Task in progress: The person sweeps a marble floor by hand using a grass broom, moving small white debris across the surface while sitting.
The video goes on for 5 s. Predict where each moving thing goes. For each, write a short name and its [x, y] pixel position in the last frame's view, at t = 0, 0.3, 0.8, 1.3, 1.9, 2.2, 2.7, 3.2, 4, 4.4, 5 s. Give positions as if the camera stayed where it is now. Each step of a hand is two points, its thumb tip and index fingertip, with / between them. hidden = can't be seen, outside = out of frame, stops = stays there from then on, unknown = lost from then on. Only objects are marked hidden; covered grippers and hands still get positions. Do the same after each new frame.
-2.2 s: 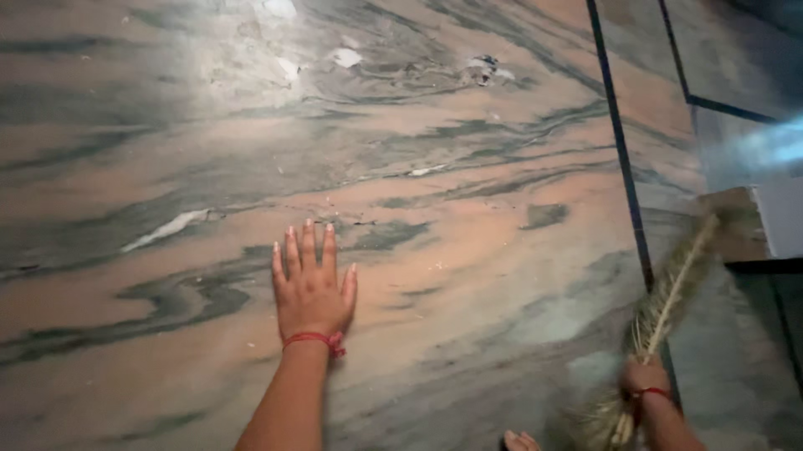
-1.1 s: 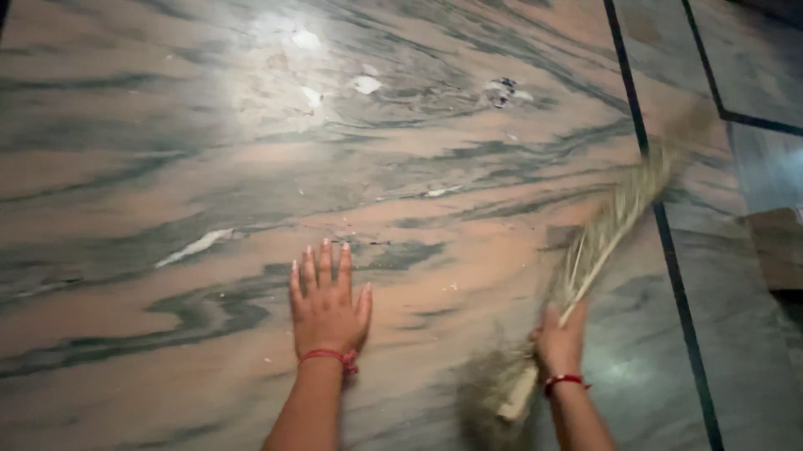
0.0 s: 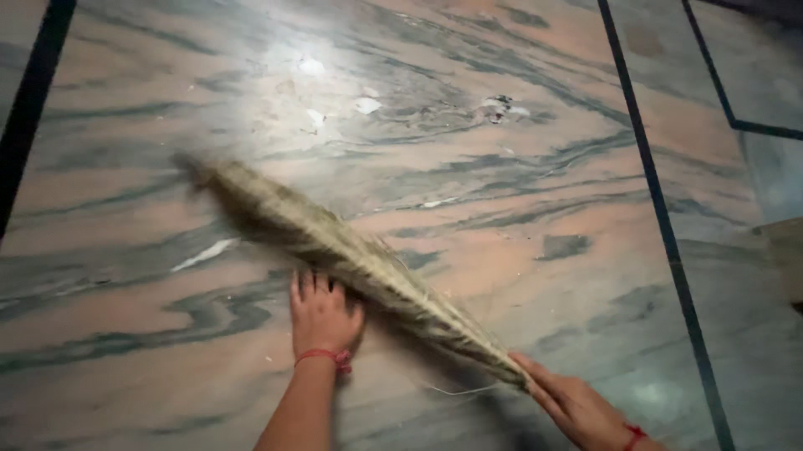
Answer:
dry grass broom: [395, 291] [482, 234] [352, 200] [491, 181] [499, 128] [554, 133] [556, 167] [646, 228] [590, 237] [497, 160] [71, 253]
left hand: [358, 308]/[336, 279] [359, 294]/[339, 252] [335, 305]/[314, 265] [386, 254]/[371, 202] [449, 218]/[420, 139] [445, 222]/[415, 147] [448, 218]/[415, 146] [441, 218]/[415, 142] [373, 166]/[390, 115] [353, 182]/[362, 135] [256, 150]/[277, 118]
right hand: [529, 385]/[516, 350] [550, 305]/[552, 285] [458, 285]/[452, 265] [531, 251]/[538, 229] [542, 208]/[545, 184] [578, 203]/[585, 187] [596, 237]/[601, 228] [613, 248]/[622, 247] [536, 254]/[551, 255] [466, 208]/[471, 197] [269, 327]/[254, 307]

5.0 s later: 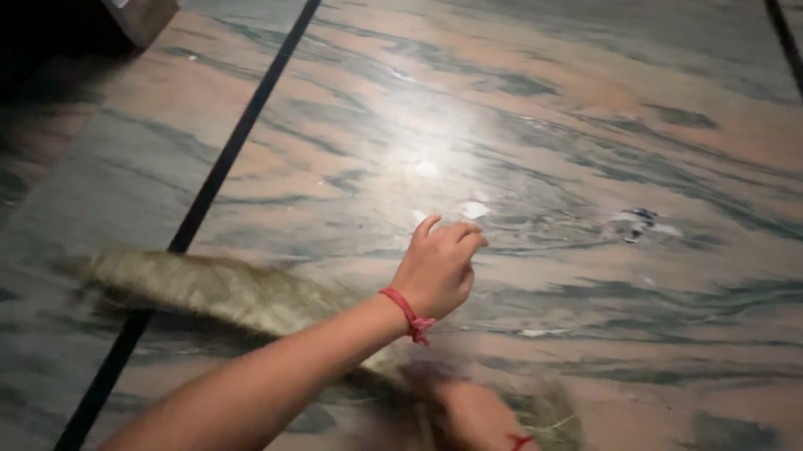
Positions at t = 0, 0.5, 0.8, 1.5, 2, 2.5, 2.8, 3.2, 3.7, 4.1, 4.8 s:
dry grass broom: [320, 313] [442, 218] [279, 242] [323, 217] [445, 208] [165, 171] [250, 125] [467, 141] [402, 103] [464, 171] [544, 199]
left hand: [464, 265]/[485, 243] [446, 262]/[443, 269] [329, 256]/[323, 259] [343, 234]/[347, 236] [443, 260]/[435, 244] [196, 225]/[171, 211] [282, 180]/[263, 166] [452, 177]/[450, 172] [386, 163]/[379, 139] [459, 214]/[451, 195] [512, 252]/[520, 231]
right hand: [435, 411]/[425, 387] [476, 314]/[479, 269] [397, 303]/[383, 240] [408, 334]/[410, 288] [420, 324]/[447, 274] [468, 268]/[489, 222] [487, 271]/[516, 225] [486, 268]/[515, 225] [506, 272]/[522, 233] [509, 265]/[525, 241] [545, 266]/[553, 234]

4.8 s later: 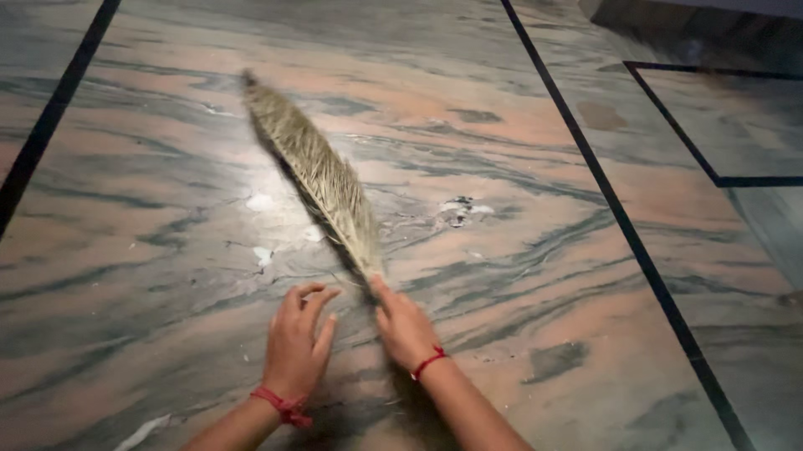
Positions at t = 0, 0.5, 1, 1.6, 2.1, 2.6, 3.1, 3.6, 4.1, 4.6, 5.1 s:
dry grass broom: [356, 238] [490, 218] [493, 340] [423, 354] [610, 292] [742, 333] [539, 203] [571, 320] [535, 215] [532, 232] [449, 161]
left hand: [332, 317]/[334, 290] [328, 310]/[328, 285] [368, 306]/[376, 279] [386, 298]/[392, 276] [377, 312]/[384, 288] [378, 303]/[384, 256] [397, 269]/[387, 205] [410, 293]/[398, 227] [405, 300]/[394, 234] [410, 291]/[397, 229] [413, 291]/[401, 231]
right hand: [379, 307]/[376, 271] [508, 261]/[510, 233] [615, 385]/[595, 357] [565, 418]/[541, 385] [669, 358]/[670, 331] [709, 348]/[714, 350] [540, 227]/[539, 227] [513, 340]/[527, 349] [543, 224]/[541, 238] [527, 262]/[524, 272] [494, 227]/[495, 211]

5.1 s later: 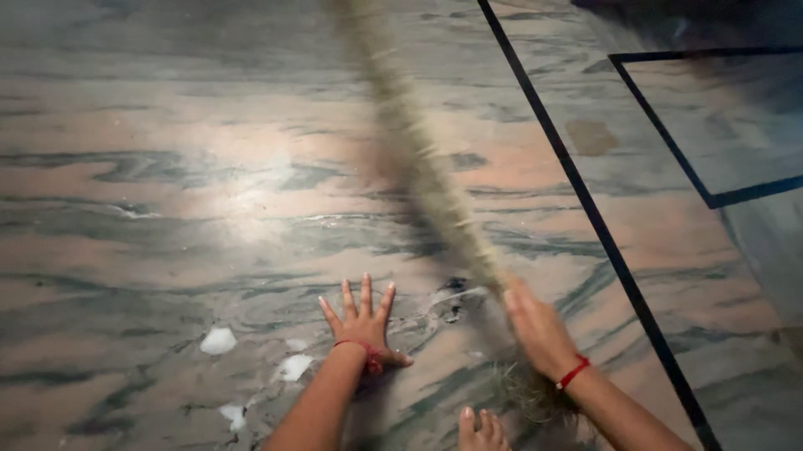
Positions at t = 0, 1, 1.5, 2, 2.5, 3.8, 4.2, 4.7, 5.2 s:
dry grass broom: [445, 207] [328, 253] [563, 275] [420, 331] [543, 255] [295, 262] [186, 293] [313, 205] [269, 236]
left hand: [409, 367]/[389, 285] [414, 292]/[393, 271] [415, 309]/[396, 283] [409, 293]/[393, 271] [390, 299]/[375, 269] [240, 365]/[221, 341] [241, 418]/[213, 354] [235, 439]/[238, 367] outside/[222, 393]
right hand: [506, 296]/[504, 269] [479, 354]/[465, 324] [629, 333]/[629, 326] [541, 414]/[530, 388] [584, 314]/[584, 305] [350, 328]/[347, 304] [313, 339]/[293, 311] [347, 280]/[351, 249] [302, 328]/[304, 287]

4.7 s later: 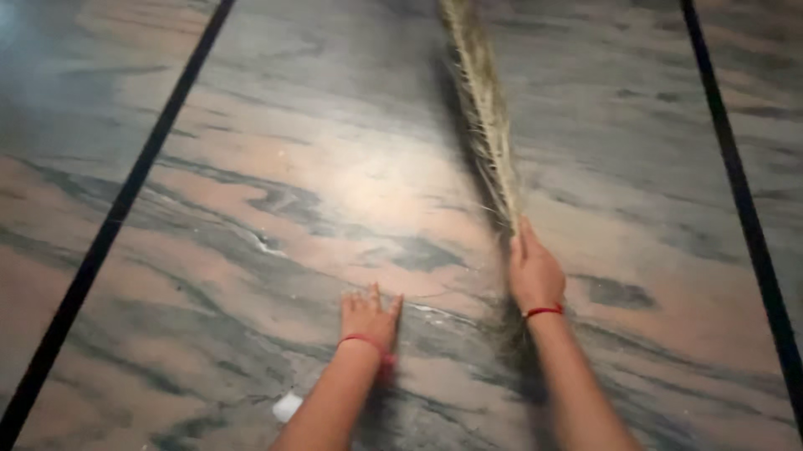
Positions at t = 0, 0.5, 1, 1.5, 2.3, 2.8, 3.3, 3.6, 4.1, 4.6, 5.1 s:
dry grass broom: [499, 175] [455, 194] [446, 197] [345, 197] [263, 202] [39, 317] [54, 352] [213, 284] [220, 247] outside [85, 184]
left hand: [389, 349]/[401, 295] [365, 368]/[379, 314] [379, 324]/[394, 289] [267, 305]/[252, 287] [194, 402]/[176, 386] [170, 321]/[184, 321] [168, 341]/[162, 352] [246, 327]/[236, 327] [200, 308]/[197, 305] outside [102, 224]/[85, 221]
right hand: [513, 247]/[521, 221] [462, 278]/[473, 243] [467, 292]/[475, 257] [399, 276]/[389, 236] [293, 243]/[291, 209] [172, 382]/[149, 333] [245, 342]/[240, 317] [308, 280]/[303, 264] [339, 240]/[340, 215] [243, 221]/[232, 177] [236, 212]/[222, 158]

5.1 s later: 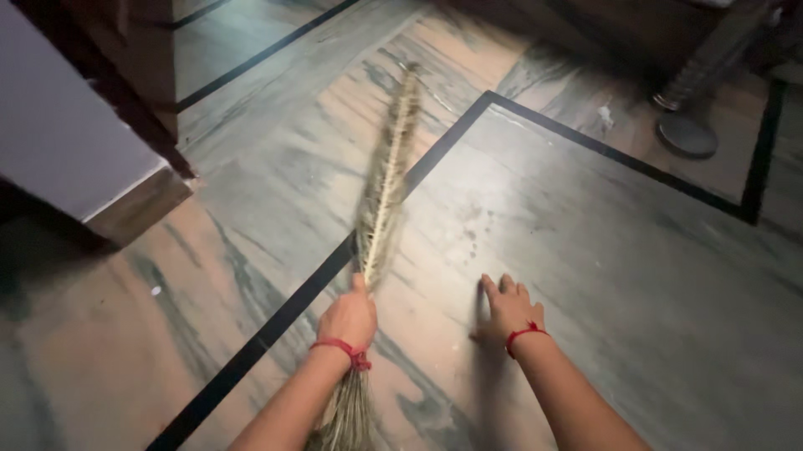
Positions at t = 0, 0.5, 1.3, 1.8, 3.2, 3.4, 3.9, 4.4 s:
dry grass broom: [374, 251] [200, 202] [418, 211] [334, 170] [462, 255] [475, 287] [502, 321] [517, 341]
left hand: [367, 293]/[355, 279] [237, 251]/[203, 210] [391, 256]/[405, 226] [352, 204]/[336, 181] [440, 299]/[457, 262] [450, 342]/[467, 303] [452, 379]/[486, 333] [488, 410]/[509, 361]
right hand: [475, 339]/[486, 276] [462, 318]/[473, 242] [468, 322]/[474, 243] [467, 334]/[470, 251] [470, 357]/[473, 278] [472, 354]/[488, 307] [703, 444]/[720, 424] outside/[732, 429]

